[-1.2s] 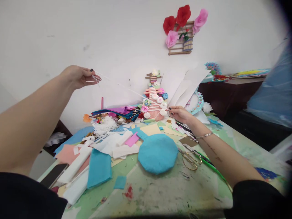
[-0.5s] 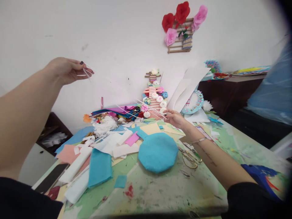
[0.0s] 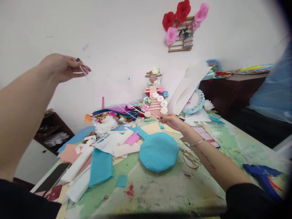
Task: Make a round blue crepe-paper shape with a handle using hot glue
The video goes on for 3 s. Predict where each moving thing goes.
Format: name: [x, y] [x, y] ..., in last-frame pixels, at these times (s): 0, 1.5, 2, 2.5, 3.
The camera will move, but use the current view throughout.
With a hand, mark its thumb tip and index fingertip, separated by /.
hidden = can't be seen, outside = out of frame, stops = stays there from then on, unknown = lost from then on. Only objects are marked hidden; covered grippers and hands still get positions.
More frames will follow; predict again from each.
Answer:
thin white string: [126, 105] [139, 101] [147, 81] [141, 86] [136, 97]
left hand: [81, 65]/[80, 64] [117, 127]/[115, 127] [132, 136]/[134, 131] [135, 109]/[137, 103] [144, 83]/[148, 80]
right hand: [160, 115]/[161, 118] [179, 52]/[182, 51] [155, 17]/[156, 12] [130, 29]/[130, 25] [123, 43]/[122, 43]

